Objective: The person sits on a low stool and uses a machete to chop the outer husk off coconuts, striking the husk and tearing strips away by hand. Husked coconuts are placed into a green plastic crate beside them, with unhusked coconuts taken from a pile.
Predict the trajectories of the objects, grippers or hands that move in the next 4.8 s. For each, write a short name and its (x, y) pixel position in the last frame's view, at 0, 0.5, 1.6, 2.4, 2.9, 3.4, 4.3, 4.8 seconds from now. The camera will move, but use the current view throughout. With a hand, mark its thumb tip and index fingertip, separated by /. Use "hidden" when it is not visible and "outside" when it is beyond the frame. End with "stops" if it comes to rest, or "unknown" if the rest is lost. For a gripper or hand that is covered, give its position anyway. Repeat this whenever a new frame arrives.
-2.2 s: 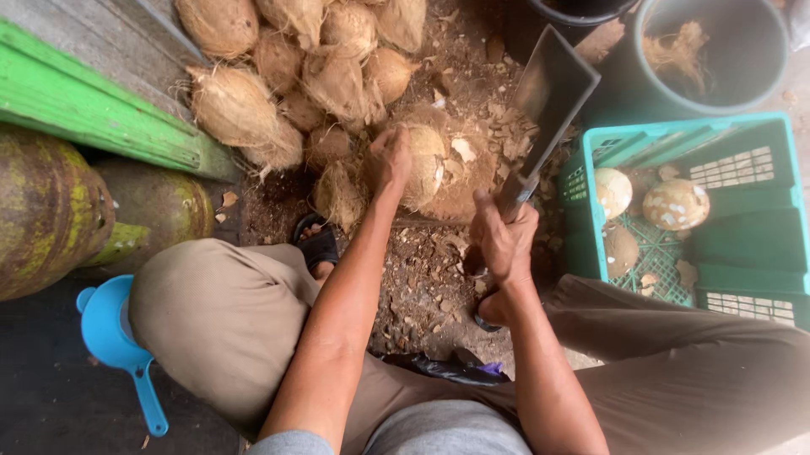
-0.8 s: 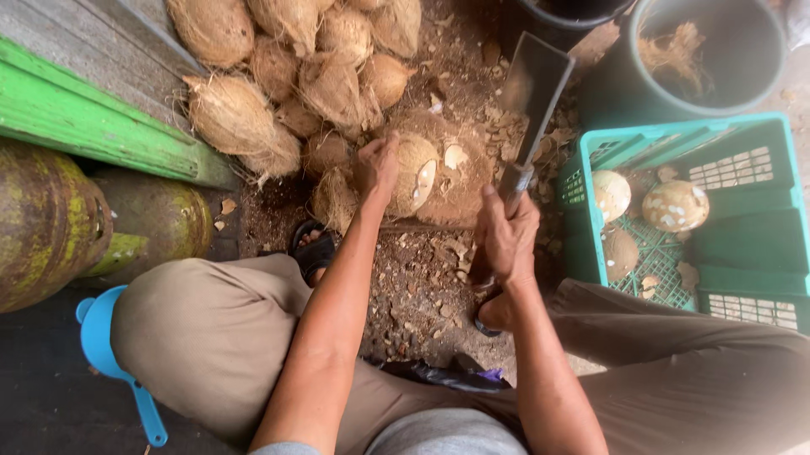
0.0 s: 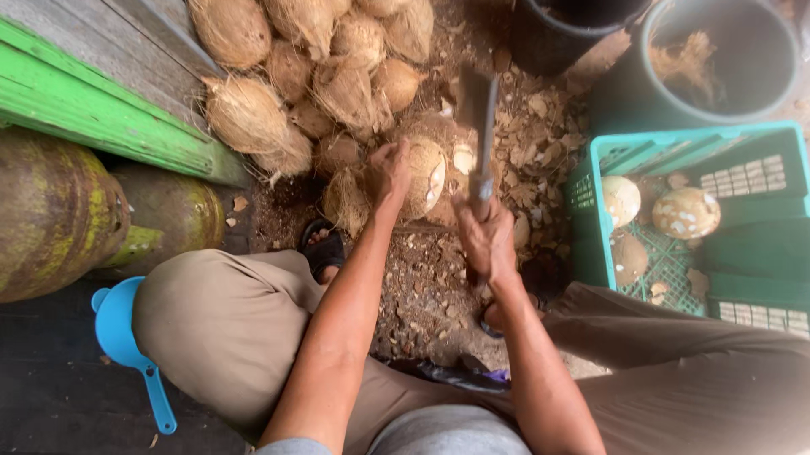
machete with wooden handle: (482, 171) (461, 219) (517, 160) (455, 188) (464, 202) (497, 181) (446, 201) (447, 215)
partly shelled coconut: (415, 174) (409, 185) (408, 175) (414, 176) (411, 182) (409, 174) (406, 178) (396, 180)
left hand: (397, 138)/(403, 156) (406, 160)/(398, 160) (392, 136)/(392, 152) (399, 138)/(398, 147) (407, 147)/(396, 141) (397, 136)/(391, 146) (395, 140)/(393, 154) (399, 147)/(379, 155)
right hand: (459, 206)/(468, 228) (451, 241)/(463, 257) (475, 203)/(478, 229) (446, 206)/(457, 227) (447, 232)/(450, 239) (453, 206)/(459, 225) (440, 218)/(443, 232) (437, 236)/(444, 243)

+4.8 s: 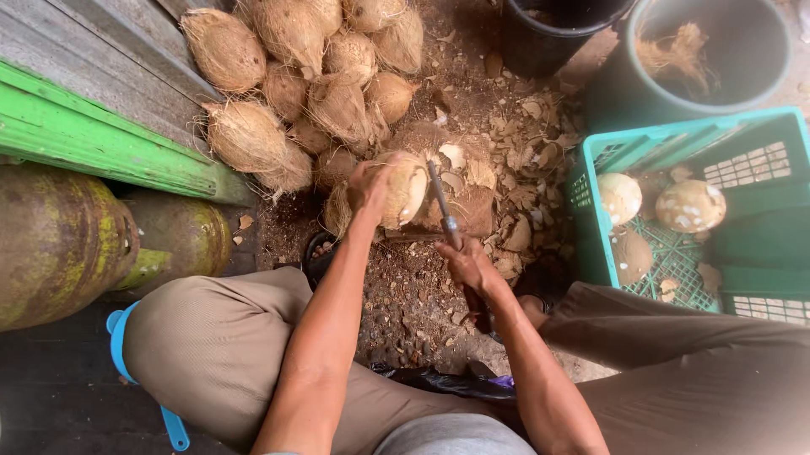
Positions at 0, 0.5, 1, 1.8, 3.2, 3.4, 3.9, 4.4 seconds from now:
machete with wooden handle: (448, 221) (472, 216) (459, 208) (461, 207) (467, 213) (503, 187) (530, 174) (496, 193)
partly shelled coconut: (396, 190) (412, 180) stops
left hand: (396, 158)/(379, 166) (405, 144)/(400, 156) (401, 149)/(398, 158) (403, 148)/(399, 156) (407, 153)/(400, 156) (410, 157)/(404, 160) stops
right hand: (439, 242)/(446, 249) (459, 235)/(463, 244) (445, 234)/(452, 251) (450, 227)/(454, 242) (449, 236)/(452, 245) (482, 210)/(483, 226) (479, 214)/(484, 237) (454, 225)/(461, 240)

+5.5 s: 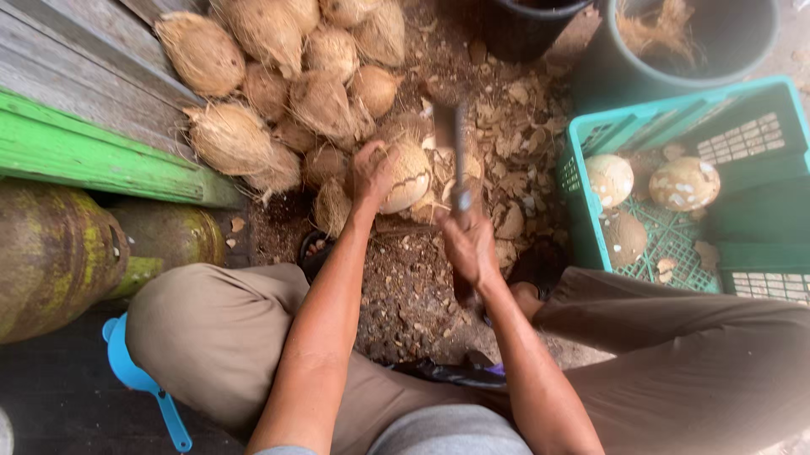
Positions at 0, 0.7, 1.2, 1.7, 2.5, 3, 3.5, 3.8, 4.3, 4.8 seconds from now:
machete with wooden handle: (459, 187) (440, 208) (441, 215) (494, 184) (454, 199) (447, 213) (459, 205) (488, 177) (539, 166) (490, 190)
left hand: (391, 145)/(381, 146) (388, 149)/(380, 155) (392, 154)/(386, 164) (394, 148)/(383, 147) (396, 153)/(379, 152) (407, 158)/(373, 147) (418, 155)/(396, 146) (398, 145)/(372, 146) (395, 145)/(380, 148) (399, 146)/(382, 147)
right hand: (443, 216)/(450, 233) (428, 220)/(437, 239) (426, 239)/(427, 249) (450, 210)/(454, 226) (430, 221)/(435, 235) (434, 236)/(443, 249) (442, 232)/(452, 242) (466, 208)/(470, 218) (479, 204)/(483, 223) (455, 210)/(459, 232)

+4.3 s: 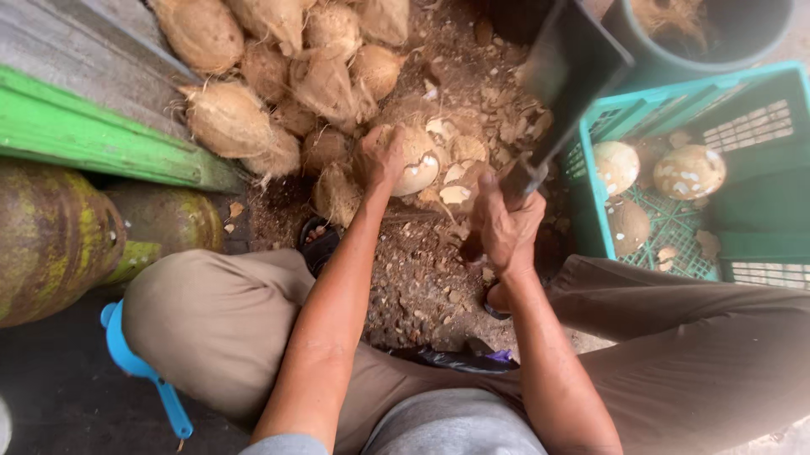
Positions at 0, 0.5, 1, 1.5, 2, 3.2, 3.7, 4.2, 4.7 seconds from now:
machete with wooden handle: (544, 152) (494, 177) (455, 194) (458, 201) (470, 185) (452, 186) (447, 193) (463, 179) (450, 193)
right hand: (482, 191)/(486, 210) (458, 196)/(461, 219) (446, 215)/(455, 231) (442, 218)/(446, 236) (452, 212)/(459, 206) (441, 206)/(444, 219) (438, 211)/(449, 233) (448, 202)/(462, 219) (440, 223)/(449, 241)

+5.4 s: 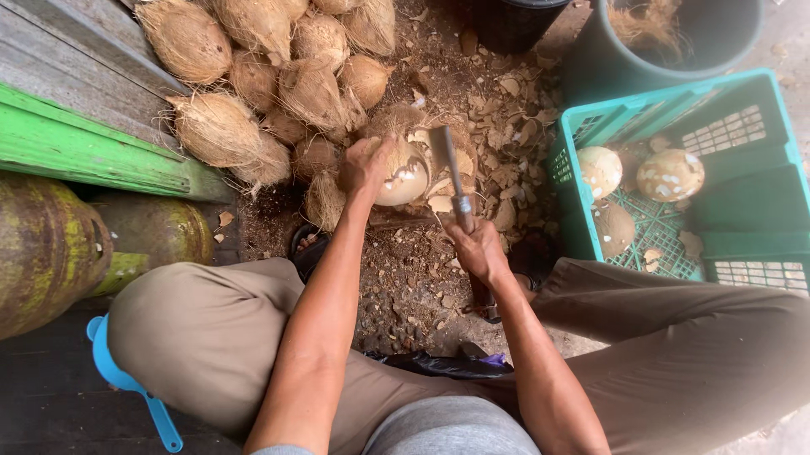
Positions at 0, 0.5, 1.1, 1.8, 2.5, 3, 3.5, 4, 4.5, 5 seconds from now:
machete with wooden handle: (459, 197) (477, 177) (449, 199) (452, 190) (444, 210) (442, 198) (452, 193) (459, 189) (443, 201) (464, 195)
partly shelled coconut: (396, 172) (395, 172) (394, 174) (388, 178) (388, 176) (389, 173) (391, 173) (390, 177) (379, 178) (387, 178)
left hand: (392, 135)/(382, 152) (385, 137)/(374, 148) (383, 141)/(376, 148) (369, 150)/(369, 153) (389, 144)/(377, 148) (380, 140)/(377, 150) (378, 143)/(375, 158) (378, 141)/(380, 156) (374, 151)/(364, 151) (389, 156)/(376, 147)
right hand: (450, 224)/(461, 240) (452, 208)/(456, 224) (436, 212)/(446, 235) (440, 218)/(453, 229) (432, 231)/(445, 245) (433, 220)/(440, 238) (438, 214)/(442, 229) (444, 219)/(446, 221) (432, 230)/(440, 242) (450, 218)/(460, 236)

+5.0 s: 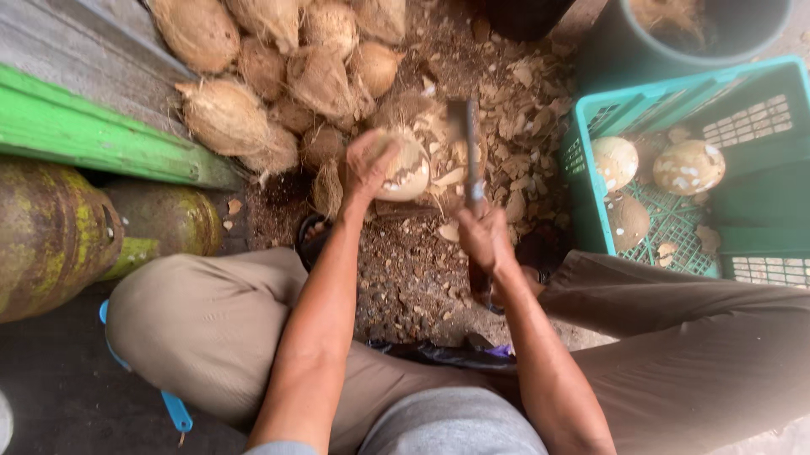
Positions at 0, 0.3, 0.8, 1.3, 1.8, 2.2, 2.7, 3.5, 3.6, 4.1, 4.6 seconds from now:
machete with wooden handle: (473, 185) (446, 197) (445, 186) (471, 171) (441, 196) (458, 190) (471, 175) (433, 198) (437, 200) (451, 188) (447, 196)
left hand: (398, 144)/(385, 135) (391, 143)/(373, 131) (389, 144)/(372, 128) (384, 140)/(379, 141) (387, 145)/(372, 136) (389, 148)/(368, 137) (385, 144)/(358, 144) (374, 140)/(350, 142) (370, 136)/(359, 140) (363, 135)/(368, 153) (358, 145)/(369, 162)
right hand: (459, 208)/(469, 227) (440, 215)/(440, 223) (434, 207)/(442, 227) (454, 199)/(459, 220) (432, 219)/(442, 236) (436, 215)/(439, 224) (451, 200)/(454, 215) (427, 219)/(433, 230) (425, 226)/(435, 239) (439, 211)/(446, 224) (437, 213)/(449, 232)

